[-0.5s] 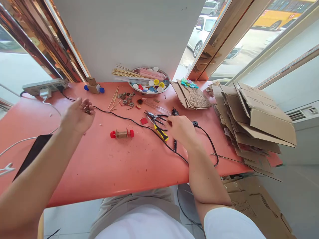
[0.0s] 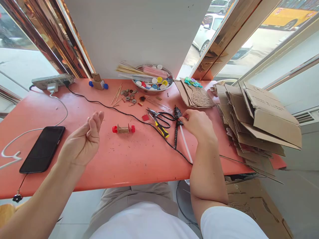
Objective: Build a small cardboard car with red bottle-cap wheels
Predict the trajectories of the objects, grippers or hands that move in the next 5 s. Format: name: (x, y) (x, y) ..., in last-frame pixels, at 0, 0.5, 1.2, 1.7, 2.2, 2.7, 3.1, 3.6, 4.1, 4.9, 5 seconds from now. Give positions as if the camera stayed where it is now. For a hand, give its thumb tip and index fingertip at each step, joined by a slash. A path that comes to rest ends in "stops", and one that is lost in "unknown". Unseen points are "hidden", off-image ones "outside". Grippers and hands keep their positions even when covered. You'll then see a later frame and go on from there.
small rolled cardboard ring: (96, 107) (101, 112) (117, 117) (117, 117) (117, 118) (117, 117) (118, 118) (117, 117) (119, 128) hidden hidden
black hot glue gun: (178, 116) (181, 113) (145, 115) (145, 120) (145, 120) (146, 119) (147, 119) (145, 120) (153, 112) (163, 115) (163, 116)
left hand: (88, 125)/(94, 112) (104, 106)/(103, 99) (121, 118)/(117, 113) (121, 118)/(116, 116) (121, 119)/(116, 117) (120, 119)/(115, 116) (122, 118)/(117, 116) (119, 119)/(115, 116) (124, 128)/(124, 128) (123, 132)/(127, 138) (124, 131)/(127, 138)
right hand: (180, 118)/(178, 120) (186, 120)/(179, 114) (147, 127)/(144, 135) (145, 128)/(147, 139) (144, 129)/(147, 139) (145, 127)/(151, 140) (145, 127)/(150, 138) (143, 128)/(148, 138) (154, 117)/(156, 127) (162, 113)/(157, 124) (161, 115)/(157, 126)

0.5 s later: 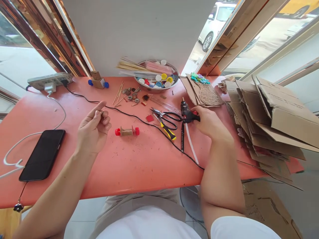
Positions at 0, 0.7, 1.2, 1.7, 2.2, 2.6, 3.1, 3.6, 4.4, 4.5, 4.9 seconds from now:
small rolled cardboard ring: (101, 115) (120, 121) (120, 123) (120, 123) (120, 123) (121, 124) (119, 122) (122, 133) hidden hidden hidden
black hot glue gun: (188, 114) (130, 115) (132, 120) (132, 121) (136, 122) (136, 122) (131, 122) (155, 123) (177, 132) (177, 134) (179, 138)
left hand: (104, 109)/(103, 101) (124, 122)/(119, 117) (124, 124)/(118, 120) (125, 125)/(118, 122) (123, 125)/(117, 121) (126, 125)/(119, 121) (123, 125)/(117, 121) (127, 131)/(127, 132) (126, 135)/(131, 142) (127, 134)/(131, 142) (125, 134)/(129, 132)
right hand: (193, 120)/(185, 114) (154, 133)/(149, 140) (152, 134)/(153, 144) (151, 136)/(154, 144) (152, 134)/(157, 145) (152, 134)/(157, 144) (150, 135)/(154, 143) (164, 123)/(164, 132) (172, 118)/(164, 129) (173, 121)/(165, 130) (175, 125)/(166, 134)

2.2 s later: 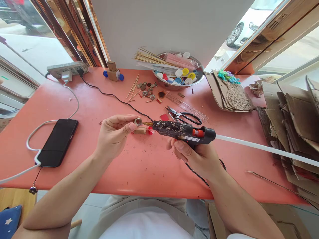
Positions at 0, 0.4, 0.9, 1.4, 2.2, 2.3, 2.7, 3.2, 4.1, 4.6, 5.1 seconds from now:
small rolled cardboard ring: (138, 121) (140, 123) (137, 121) (136, 131) hidden hidden hidden (140, 128) stops
black hot glue gun: (184, 132) (186, 133) (183, 134) (201, 122) (212, 121) (213, 122) (217, 126) (210, 127) (211, 131) (206, 130) (204, 126)
left hand: (142, 124)/(134, 118) (146, 125)/(137, 118) (142, 124)/(134, 118) (141, 130)/(141, 131) (139, 133)/(142, 140) (140, 132)/(142, 141) (137, 131)/(141, 130) (137, 130)/(143, 123) (135, 128)/(139, 128) (135, 129)/(140, 131) (137, 129)/(141, 126)
right hand: (176, 139)/(175, 150) (176, 139)/(175, 149) (173, 140)/(172, 148) (196, 130)/(186, 137) (209, 124)/(187, 133) (211, 128)/(187, 135) (215, 134)/(190, 140) (205, 134)/(188, 138) (204, 139)/(188, 140) (200, 140)/(184, 138) (196, 135)/(182, 136)

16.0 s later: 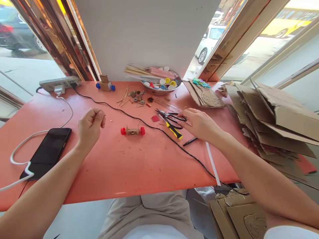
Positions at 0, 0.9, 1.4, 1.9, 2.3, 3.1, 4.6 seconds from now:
cardboard sheet printed CHANDO: (199, 94) (231, 69) (241, 45) (211, 56) (179, 79) (200, 33) (39, 45)
left hand: (103, 113)/(101, 118) (106, 116)/(105, 126) (106, 116)/(104, 126) (106, 115)/(104, 126) (108, 116)/(106, 126) (110, 116)/(110, 120) (45, 93)/(48, 92)
right hand: (177, 120)/(173, 118) (240, 72)/(233, 76) (273, 59)/(270, 62) (225, 71)/(221, 64) (177, 98)/(171, 94) (227, 68)/(221, 57) (170, 163)/(161, 160)

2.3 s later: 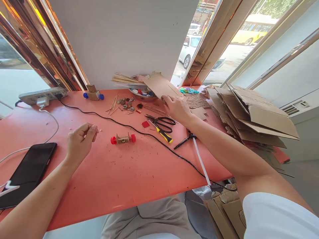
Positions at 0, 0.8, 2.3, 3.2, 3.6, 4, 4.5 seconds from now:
cardboard sheet printed CHANDO: (163, 87) (174, 50) (11, 62) (92, 79) (99, 89) (102, 82) hidden
left hand: (95, 128)/(94, 138) (98, 127)/(98, 132) (24, 109)/(27, 108) (90, 115)/(96, 114) (107, 127)/(111, 119) (104, 129)/(109, 127) (94, 125)/(107, 125)
right hand: (164, 103)/(158, 100) (201, 78)/(196, 68) (162, 168)/(154, 167) (131, 141)/(132, 131) (123, 125)/(132, 128) (128, 124)/(135, 131) unknown

